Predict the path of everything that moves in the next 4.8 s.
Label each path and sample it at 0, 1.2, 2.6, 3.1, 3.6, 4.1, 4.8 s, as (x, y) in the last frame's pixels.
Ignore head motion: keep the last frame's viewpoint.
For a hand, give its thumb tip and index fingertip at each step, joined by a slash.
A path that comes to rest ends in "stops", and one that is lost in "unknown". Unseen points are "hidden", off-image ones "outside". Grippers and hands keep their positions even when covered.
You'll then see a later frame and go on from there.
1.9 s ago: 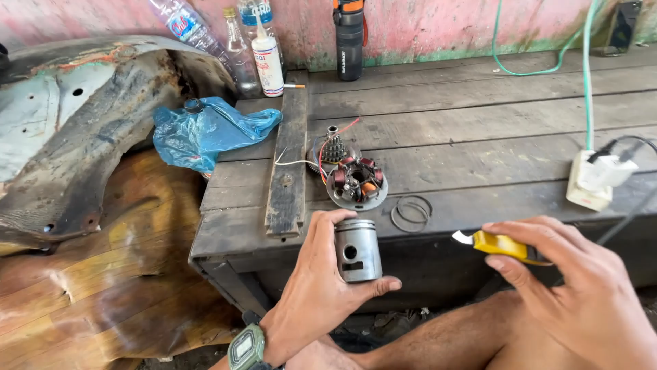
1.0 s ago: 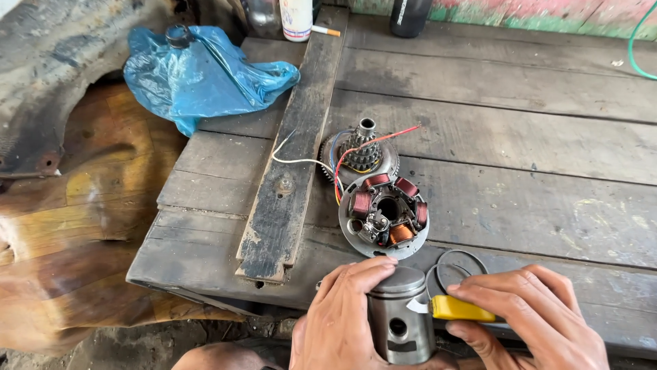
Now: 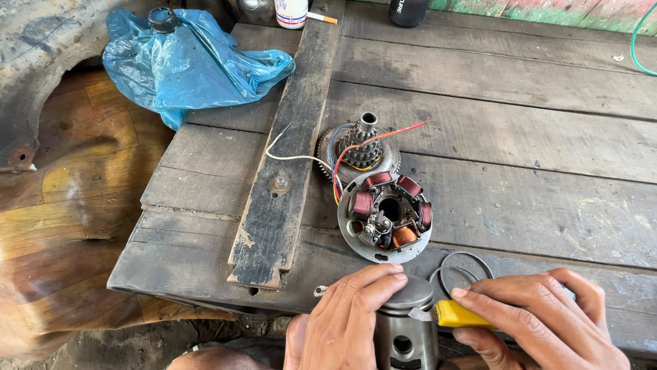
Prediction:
silver metal piston: (407, 326) (402, 332) (401, 329) (397, 313) (391, 312) (394, 312) (392, 307)
yellow utility knife: (472, 316) (470, 304) (510, 344) (531, 329) (475, 335) (449, 339) (458, 340)
left hand: (398, 329)/(404, 275) (384, 324)/(392, 279) (450, 361)/(387, 270) (412, 350)/(386, 271) (422, 337)/(380, 279) (410, 333)/(395, 279) (409, 331)/(390, 274)
right hand: (463, 317)/(460, 291) (451, 313)/(452, 285) (533, 327)/(526, 322) (528, 304)/(501, 309) (453, 341)/(470, 317) (448, 351)/(453, 328) (470, 354)/(457, 339)

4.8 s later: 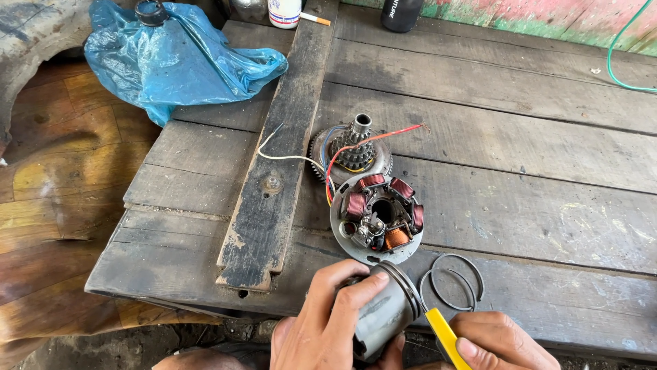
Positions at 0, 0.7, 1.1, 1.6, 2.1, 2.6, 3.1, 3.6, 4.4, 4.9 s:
silver metal piston: (384, 308) (380, 307) (380, 304) (377, 302) (377, 301) (375, 298) (372, 292) stops
yellow utility knife: (448, 341) (442, 345) (441, 344) (437, 339) (438, 343) stops
left hand: (400, 333)/(382, 275) (397, 336)/(377, 268) (392, 335)/(381, 271) (389, 330)/(382, 271) (391, 325)/(381, 273) (393, 318)/(375, 267) (386, 309)/(386, 270) (398, 317)/(374, 267) (405, 318)/(366, 257) (399, 313)/(375, 259)
right hand: (459, 355)/(447, 341) (450, 345)/(443, 334) (451, 345)/(444, 334) (428, 348)/(440, 330) (444, 340)/(442, 331) (435, 342)/(438, 332) (423, 346)/(434, 332) (424, 352)/(441, 335) (427, 342)/(437, 333) (424, 350)/(440, 334)

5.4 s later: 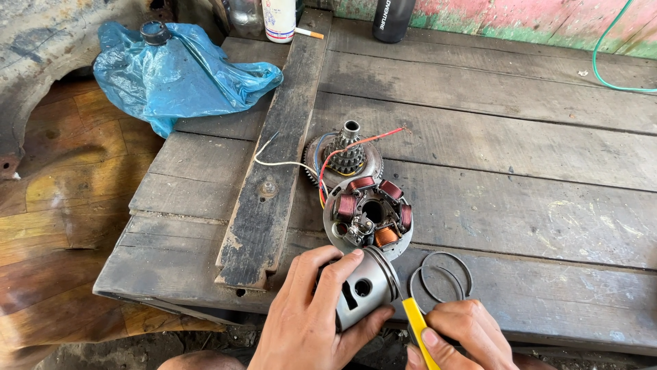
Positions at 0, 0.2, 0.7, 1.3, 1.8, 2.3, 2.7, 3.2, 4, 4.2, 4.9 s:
left hand: (387, 309)/(357, 254) (384, 307)/(366, 264) (387, 310)/(360, 262) (385, 304)/(354, 255) (377, 301)/(363, 255) (384, 305)/(360, 259) (383, 305)/(355, 253) (378, 300)/(353, 252) (389, 312)/(358, 263) (388, 311)/(360, 265) (379, 313)/(367, 271)
right hand: (411, 341)/(424, 326) (411, 342)/(424, 328) (412, 343)/(427, 325) (407, 344)/(419, 329) (406, 338)/(406, 326) (411, 336)/(408, 338) (406, 332)/(421, 332) (406, 337)/(407, 327) (405, 334)/(408, 325) (409, 340)/(408, 332) (400, 320)/(401, 313)

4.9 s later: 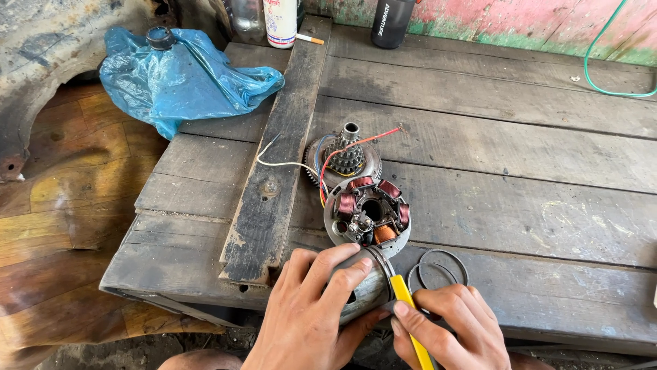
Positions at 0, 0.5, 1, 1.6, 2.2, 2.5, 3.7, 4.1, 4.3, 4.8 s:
yellow utility knife: (411, 319) (415, 319) (415, 333) (438, 335) (417, 327) (416, 331) (414, 336) (413, 337) (409, 332) (411, 339)
left hand: (378, 306)/(366, 266) (385, 311)/(371, 269) (385, 305)/(360, 257) (389, 304)/(361, 254) (386, 297)/(357, 257) (381, 293)/(354, 254) (379, 297)/(355, 257) (377, 296)/(354, 249) (372, 288)/(357, 251) (372, 285)/(359, 248)
right hand: (398, 312)/(399, 305) (404, 313)/(403, 303) (410, 330)/(405, 326) (438, 339)/(444, 346) (407, 328)/(412, 315) (408, 331)/(412, 320) (405, 337)/(407, 325) (402, 338)/(404, 328) (400, 326)/(401, 319) (402, 344)/(405, 330)

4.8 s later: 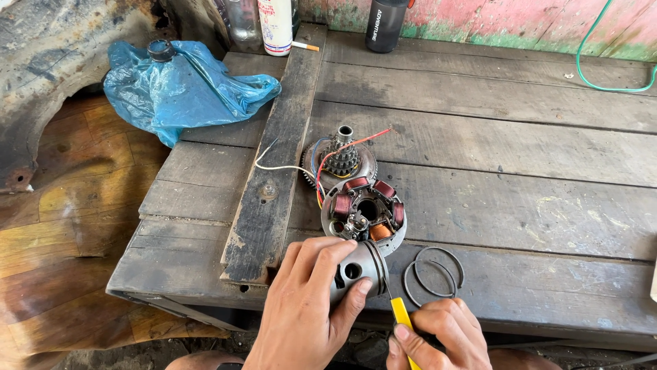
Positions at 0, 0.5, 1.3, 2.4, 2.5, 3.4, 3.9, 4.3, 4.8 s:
silver metal piston: (353, 271) (354, 275) (351, 273) (374, 295) (373, 287) (361, 279) (357, 286) (349, 283) (350, 273)
yellow utility knife: (407, 333) (406, 335) (405, 334) hidden hidden (491, 348) (519, 369) outside (520, 293)
left hand: (366, 281)/(354, 246) (373, 287)/(353, 250) (365, 280)/(349, 253) (368, 297)/(381, 290) (369, 306)/(375, 267) (362, 317)/(354, 250) (370, 315)/(343, 257) (368, 311)/(343, 249) (371, 284)/(335, 252)

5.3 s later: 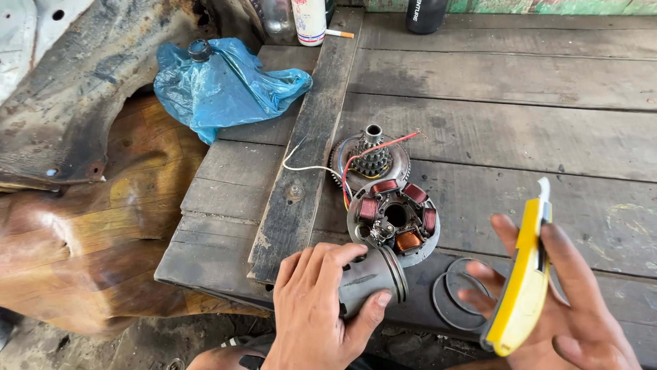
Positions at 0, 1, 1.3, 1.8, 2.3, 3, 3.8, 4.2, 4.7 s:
silver metal piston: (370, 282) (380, 291) (380, 290) (381, 293) stops
yellow utility knife: (521, 275) (448, 346) (431, 344) stops
left hand: (384, 293)/(363, 253) (403, 317)/(373, 263) (403, 317)/(375, 263) (407, 315)/(381, 271) (406, 320)/(383, 276) stops
right hand: (575, 329)/(545, 231) (461, 365)/(450, 335) (439, 349)/(441, 346) (442, 350)/(443, 349) (431, 352)/(441, 352) (432, 349)/(441, 354) (427, 349)/(442, 354) stops

